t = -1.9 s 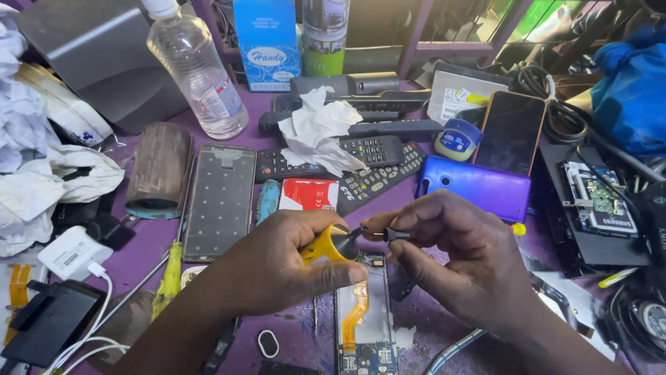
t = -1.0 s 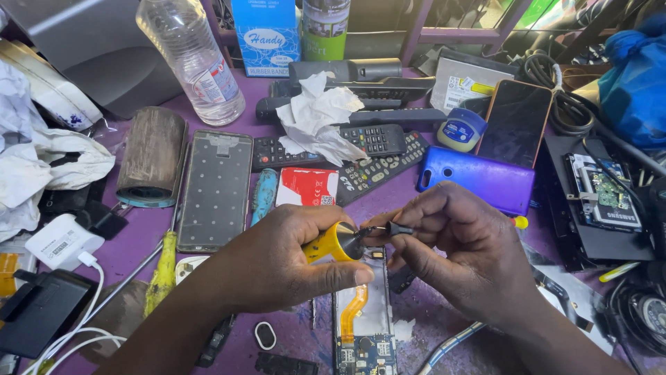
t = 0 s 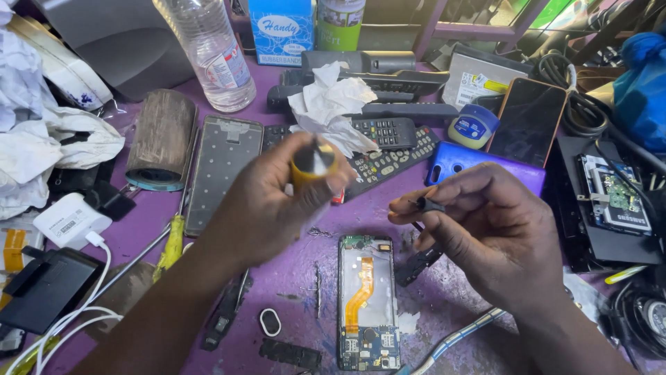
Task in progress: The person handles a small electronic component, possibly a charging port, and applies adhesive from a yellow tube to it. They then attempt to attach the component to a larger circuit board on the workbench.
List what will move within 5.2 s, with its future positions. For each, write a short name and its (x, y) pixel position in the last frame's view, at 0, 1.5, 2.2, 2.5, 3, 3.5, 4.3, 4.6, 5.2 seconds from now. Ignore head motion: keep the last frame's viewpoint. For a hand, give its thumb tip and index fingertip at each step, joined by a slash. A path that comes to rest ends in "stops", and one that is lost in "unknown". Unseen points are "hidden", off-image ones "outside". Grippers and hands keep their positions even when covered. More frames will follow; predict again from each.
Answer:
yellow and silver glue tube: (313, 170) (292, 173) stops
small black glue cap with pin: (430, 205) (435, 223) (413, 240) (410, 240) (409, 237) (397, 244) stops
left hand: (340, 182)/(342, 181) (378, 254)/(378, 232) (379, 255)/(377, 240) (379, 260)/(375, 243) (380, 243)/(369, 251) (379, 243)/(372, 253) (367, 238)/(366, 255) (366, 240)/(369, 253) (372, 238)/(369, 254)
right hand: (427, 222)/(438, 203) (435, 237)/(437, 217) (416, 252)/(408, 243) (409, 248)/(404, 247) (414, 243)/(408, 232) (402, 249)/(394, 241) stops

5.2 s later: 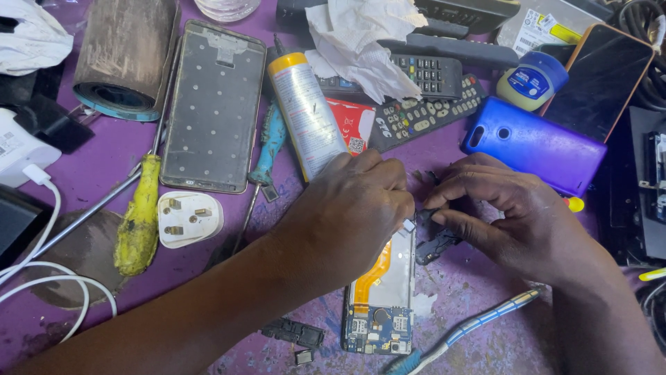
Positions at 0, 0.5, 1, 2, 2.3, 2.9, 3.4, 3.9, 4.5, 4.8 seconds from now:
right hand: (433, 223)/(426, 213) (432, 223)/(424, 210) (435, 221)/(429, 214) (434, 224)/(437, 212) (430, 224)/(437, 222) (428, 229)/(431, 225) stops

